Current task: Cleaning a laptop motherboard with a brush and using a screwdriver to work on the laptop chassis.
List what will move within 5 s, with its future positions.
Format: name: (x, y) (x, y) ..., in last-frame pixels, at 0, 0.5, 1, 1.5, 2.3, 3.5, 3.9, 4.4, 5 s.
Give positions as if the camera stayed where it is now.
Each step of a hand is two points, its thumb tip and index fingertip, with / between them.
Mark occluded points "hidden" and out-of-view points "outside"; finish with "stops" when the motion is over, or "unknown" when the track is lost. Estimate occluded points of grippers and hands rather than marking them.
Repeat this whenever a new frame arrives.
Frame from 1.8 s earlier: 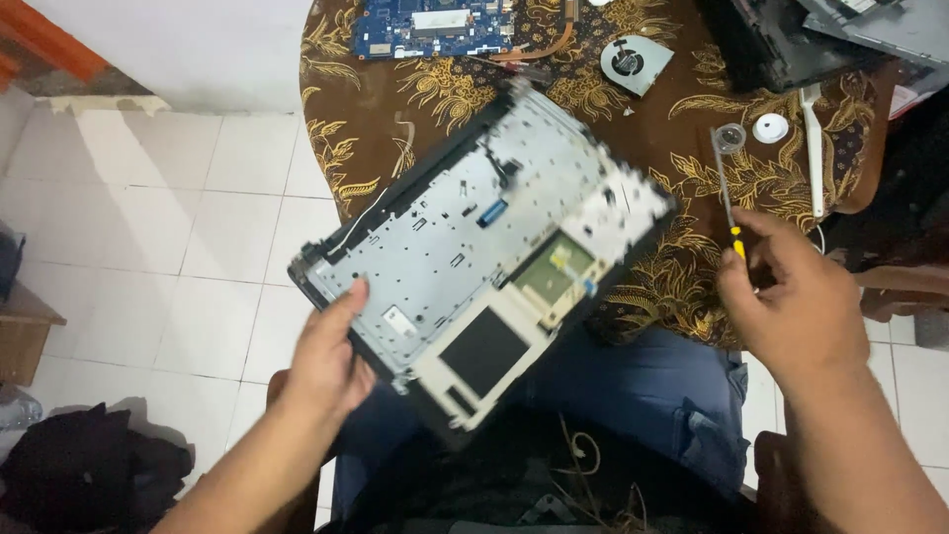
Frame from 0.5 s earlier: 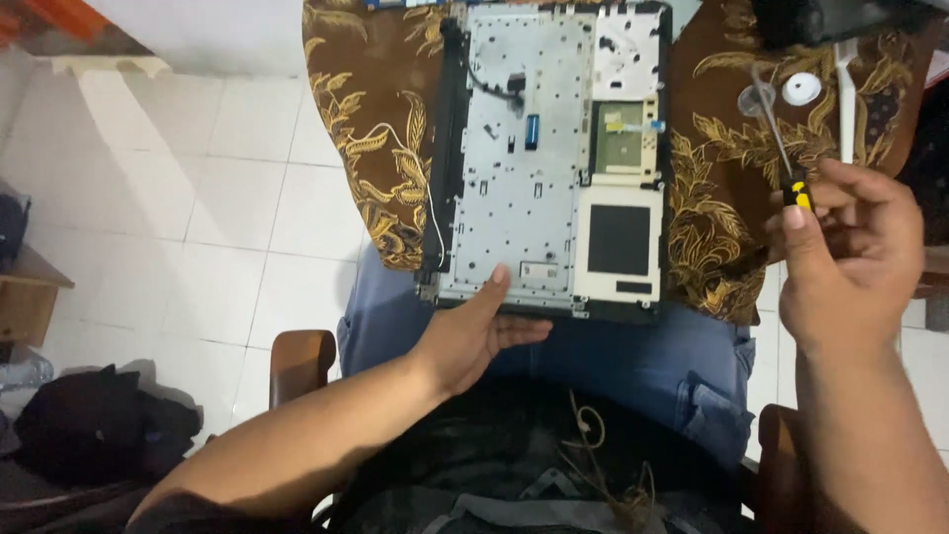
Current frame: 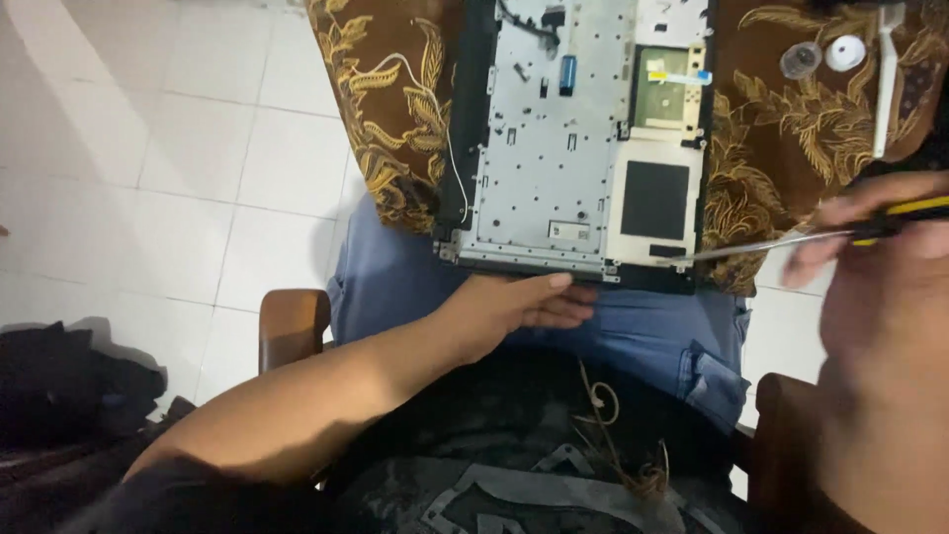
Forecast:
yellow and black screwdriver: (845, 233) (677, 250) (672, 263) (672, 269) (701, 225) (662, 266) (683, 241) (691, 234) (710, 244)
left hand: (564, 279)/(588, 295) (582, 270)/(612, 288) (580, 270)/(616, 285) (579, 266)/(615, 283) (596, 318)/(579, 317) (585, 270)/(578, 247) (619, 246)/(635, 264) (635, 247)/(634, 247) (633, 255)/(623, 247)
right hand: (925, 231)/(856, 203) (699, 258)/(747, 222) (699, 274)/(733, 255) (704, 276)/(728, 247) (719, 239)/(772, 186) (701, 280)/(719, 261) (742, 241)/(716, 234) (749, 239)/(764, 219) (738, 257)/(747, 227)

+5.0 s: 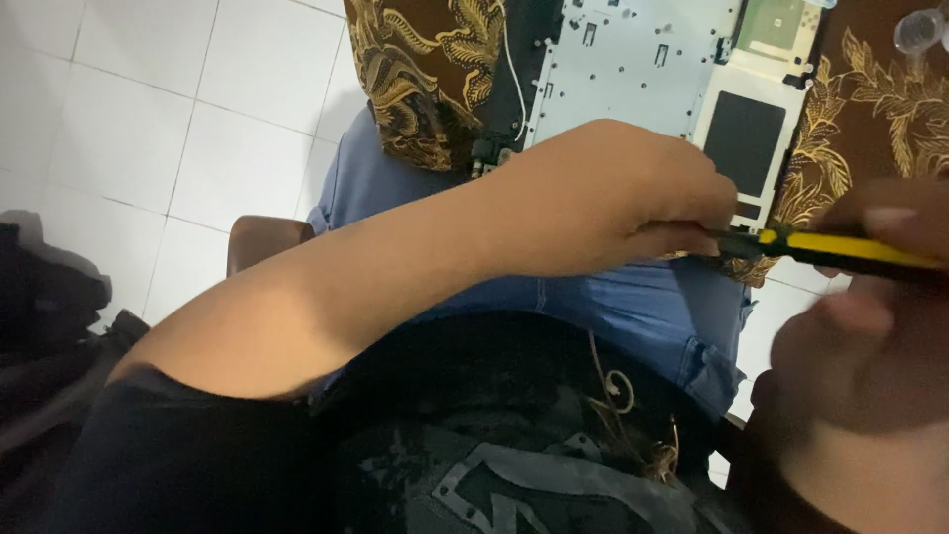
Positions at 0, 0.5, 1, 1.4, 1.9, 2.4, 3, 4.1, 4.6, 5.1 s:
black laptop chassis with silver plate: (663, 56) (663, 56) (663, 56) (663, 56) (663, 56) (663, 56) (663, 56) (663, 56) (653, 89) (637, 94)
yellow and black screwdriver: (808, 245) (812, 250) (707, 251) (736, 255) (912, 318) (784, 242) (797, 245) (798, 240) (800, 235) (777, 243)
left hand: (705, 243)/(694, 230) (684, 224)/(664, 234) (618, 177)/(620, 202) (636, 181)/(632, 207) (687, 231)/(663, 259) (682, 243)/(668, 246) (689, 236)/(670, 228) (583, 214)/(590, 220) (555, 206)/(544, 207) (561, 205)/(546, 209)
right hand: (858, 270)/(855, 229) (750, 277)/(841, 284) (720, 302)/(796, 320) (808, 158)/(838, 153) (822, 350)/(814, 352) (821, 273)/(908, 253) (841, 247)/(789, 247) unknown

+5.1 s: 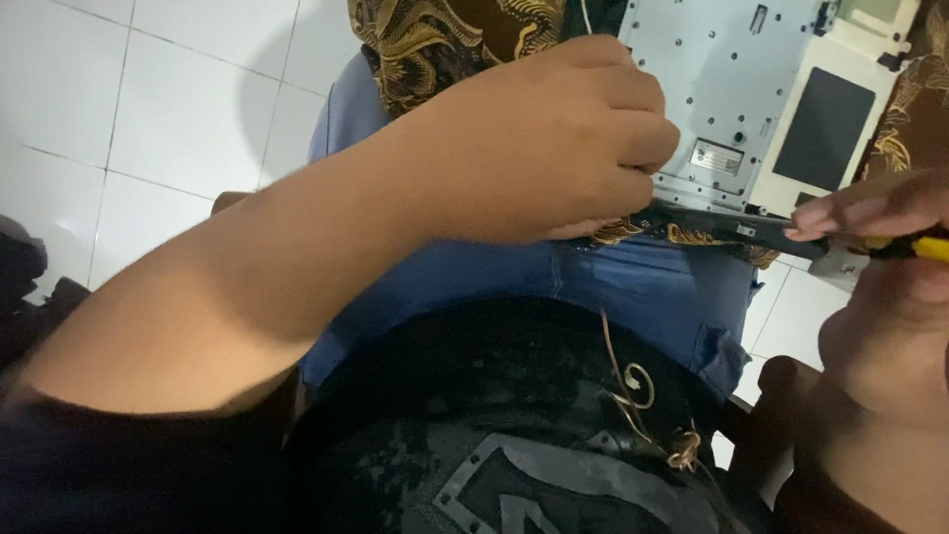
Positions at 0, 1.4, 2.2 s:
black laptop chassis with silver plate: (746, 56) (805, 2) outside
yellow and black screwdriver: (875, 243) (945, 228) (885, 207)
left hand: (624, 186)/(606, 191) (639, 173)/(656, 163) (642, 175)/(659, 166)
right hand: (935, 271)/(867, 218) (940, 232)/outside (891, 216)/(889, 147)

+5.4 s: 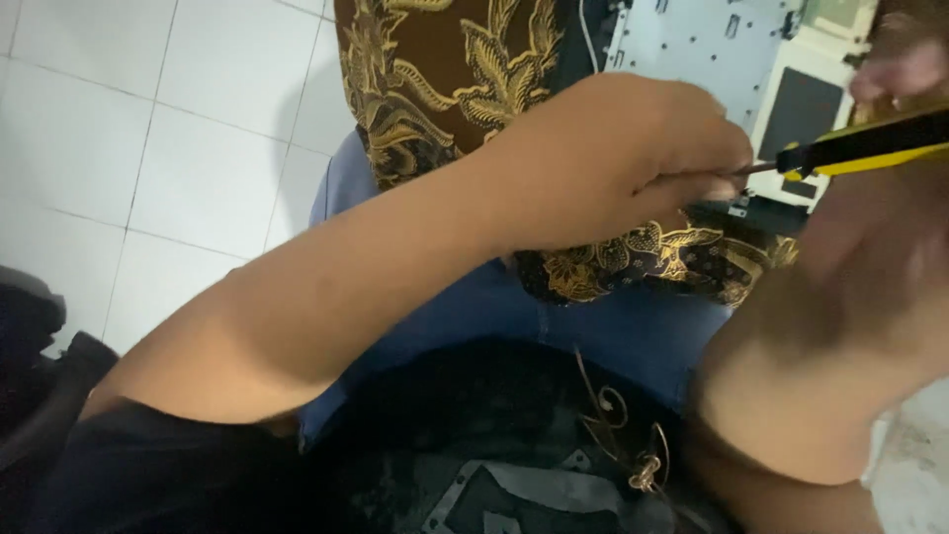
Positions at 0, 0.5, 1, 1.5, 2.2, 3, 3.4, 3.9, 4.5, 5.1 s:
yellow and black screwdriver: (823, 154) (894, 139) (890, 173) (859, 180) (832, 186) (839, 169) (856, 182) (884, 201) (860, 189) (823, 177)
left hand: (724, 184)/(712, 194) (714, 194)/(713, 184) (677, 187)/(696, 190) (716, 190)/(673, 177) (714, 191)/(697, 187) (666, 209)/(658, 175) (648, 179)/(624, 188) (668, 136)/(651, 129) outside outside
right hand: outside/(945, 91) (852, 145)/outside outside unknown

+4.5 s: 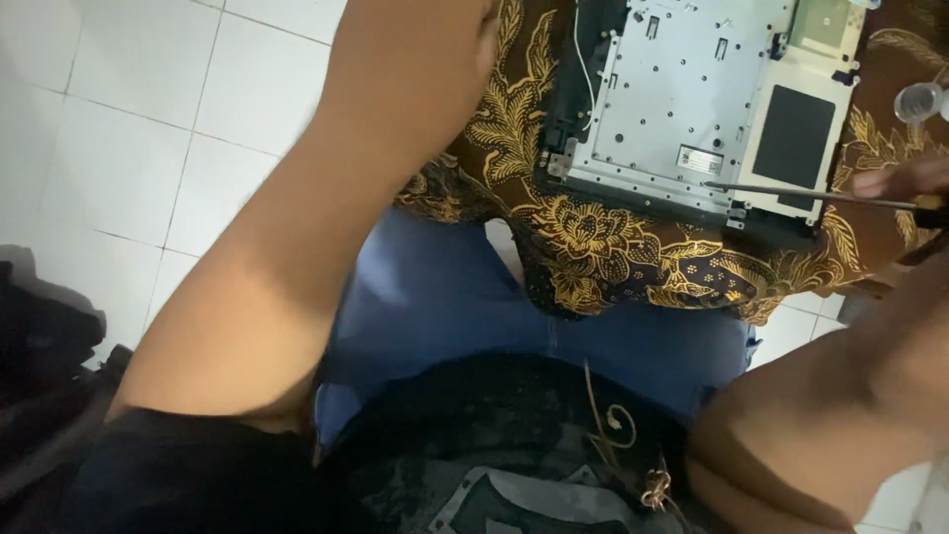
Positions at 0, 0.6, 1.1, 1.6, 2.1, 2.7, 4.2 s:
yellow and black screwdriver: (860, 200) (805, 187) (776, 186) (759, 179) (758, 181) (740, 156) (753, 127)
left hand: (482, 7)/(477, 23) (483, 8)/(464, 29) (603, 104)/(592, 116) (623, 147)/(627, 166) (630, 162)/(626, 177) (635, 161)/(653, 167) (668, 176)/(663, 171)
right hand: outside/(879, 187) (877, 202)/(808, 154) (814, 192)/(776, 147) (809, 205)/(764, 149) (807, 200)/(759, 145) (781, 146)/(725, 127) (946, 159)/(854, 57)

